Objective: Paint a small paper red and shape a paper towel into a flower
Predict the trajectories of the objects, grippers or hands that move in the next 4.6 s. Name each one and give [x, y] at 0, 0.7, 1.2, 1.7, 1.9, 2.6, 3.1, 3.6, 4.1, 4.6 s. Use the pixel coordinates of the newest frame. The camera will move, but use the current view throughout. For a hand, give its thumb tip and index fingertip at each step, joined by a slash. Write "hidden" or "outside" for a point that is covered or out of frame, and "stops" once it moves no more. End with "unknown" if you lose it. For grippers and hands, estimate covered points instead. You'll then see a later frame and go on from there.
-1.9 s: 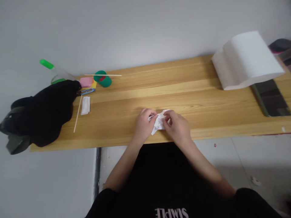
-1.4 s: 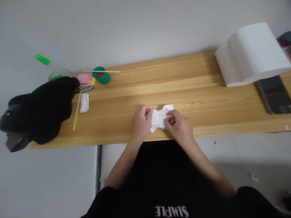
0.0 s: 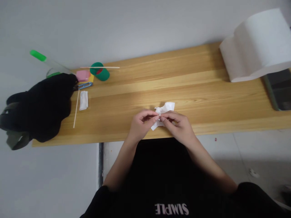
left hand: [158, 117]/[159, 115] [159, 119]/[161, 118] [161, 120]/[162, 118] [160, 120]/[162, 118] [161, 119]/[161, 119] [152, 112]/[150, 114] [154, 113]/[152, 114] [151, 113]/[148, 115] [158, 116]/[157, 114] [149, 118]/[150, 116]
right hand: [161, 118]/[157, 120] [163, 117]/[162, 122] [162, 117]/[161, 122] [162, 118]/[161, 121] [162, 119]/[161, 122] [167, 120]/[166, 123] [165, 116]/[166, 121] [169, 115]/[169, 119] [160, 116]/[163, 117] [169, 117]/[170, 121]

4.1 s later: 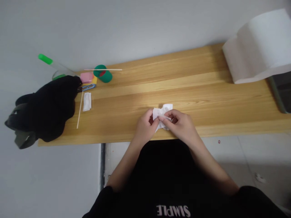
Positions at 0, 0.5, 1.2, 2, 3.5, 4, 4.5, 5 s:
white folded paper towel flower: [162, 114] [162, 119] [166, 117] [156, 107] [159, 110] [159, 111] [160, 111] [154, 110]
left hand: [160, 118]/[158, 116] [151, 120]/[152, 117] [161, 115]/[163, 116] [156, 112]/[152, 107] [153, 121]/[156, 118] [155, 123]/[155, 119] [159, 128]/[156, 117] [152, 127]/[148, 117]
right hand: [162, 118]/[165, 119] [171, 119]/[172, 122] [179, 114]/[173, 119] [190, 120]/[188, 118] [160, 125]/[158, 125] [159, 125]/[158, 125] [158, 124]/[158, 126] [153, 120]/[152, 122]

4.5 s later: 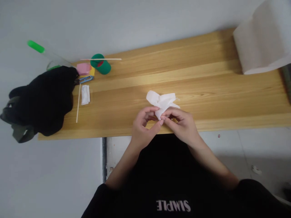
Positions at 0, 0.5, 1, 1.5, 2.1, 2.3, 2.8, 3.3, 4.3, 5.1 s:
white folded paper towel flower: [163, 104] [156, 103] [154, 102] [155, 104] [155, 105] [157, 103] [159, 102] [156, 110] [161, 112] [161, 113]
left hand: [162, 122]/[158, 110] [153, 121]/[149, 110] [146, 117]/[147, 112] [142, 116]/[143, 113] [148, 116]/[146, 110] [153, 119]/[151, 110] [150, 119]/[152, 110] [142, 112]/[145, 112] [148, 120]/[155, 106] [145, 107]/[150, 107]
right hand: [160, 117]/[160, 120] [155, 113]/[154, 116] [159, 109]/[159, 112] [168, 104]/[168, 106] [163, 116]/[163, 121] [157, 119]/[154, 118] [156, 118]/[153, 116] [178, 103]/[176, 106] [163, 122]/[161, 122] [177, 116]/[179, 111]

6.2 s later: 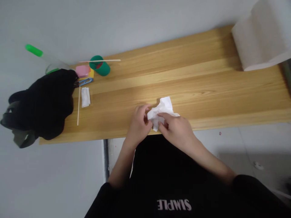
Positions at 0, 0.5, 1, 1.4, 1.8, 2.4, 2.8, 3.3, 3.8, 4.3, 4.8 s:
white folded paper towel flower: [161, 110] [162, 110] [163, 112] [165, 111] [165, 113] [166, 113] [167, 113] [167, 110] stops
left hand: [148, 121]/[152, 106] [152, 116]/[155, 115] [150, 113]/[156, 112] [158, 114]/[163, 112] [156, 112]/[162, 110] [153, 114]/[160, 113] [164, 127]/[167, 116] [166, 127]/[169, 123] [164, 127]/[167, 125] [165, 125]/[169, 121] [168, 126]/[170, 116]
right hand: [159, 123]/[158, 118] [158, 119]/[158, 117] [166, 115]/[166, 115] [162, 117]/[166, 117] [171, 118]/[172, 121] [184, 118]/[185, 116] [180, 113]/[175, 113] [169, 116]/[170, 115] [169, 112]/[169, 114] [173, 111]/[173, 111] [176, 112]/[170, 112]

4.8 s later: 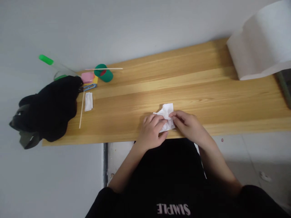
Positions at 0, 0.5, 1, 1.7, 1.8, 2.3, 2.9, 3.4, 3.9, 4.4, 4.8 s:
white folded paper towel flower: [166, 116] [165, 118] [158, 114] [165, 116] [165, 116] [168, 115] [172, 117] stops
left hand: [166, 131]/[169, 122] [155, 131]/[156, 120] [146, 115]/[148, 119] [151, 121]/[153, 121] [151, 121]/[152, 122] [158, 126]/[155, 127] [162, 131]/[161, 129] [161, 130]/[165, 127] [160, 131]/[167, 128] [164, 132]/[167, 130] [161, 128]/[162, 130]
right hand: [174, 118]/[169, 118] [170, 130]/[171, 116] [170, 126]/[170, 119] [164, 129]/[160, 125] [164, 129]/[160, 126] [164, 129]/[159, 129] [164, 127]/[162, 132] [165, 126]/[163, 131] [165, 126]/[164, 132] [165, 127]/[164, 133] [163, 130]/[162, 134]

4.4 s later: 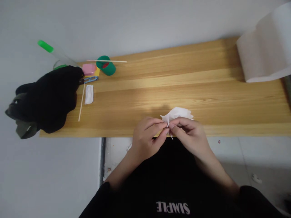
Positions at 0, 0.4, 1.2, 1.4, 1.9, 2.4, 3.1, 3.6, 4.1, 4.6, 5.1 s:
left hand: [166, 130]/[171, 128] [164, 125]/[165, 128] [164, 127]/[162, 129] [164, 128]/[162, 129] [164, 128]/[164, 128] stops
right hand: [168, 125]/[167, 130] [166, 128]/[164, 132] [166, 131]/[164, 136] [166, 131]/[164, 136] [166, 131]/[165, 136] stops

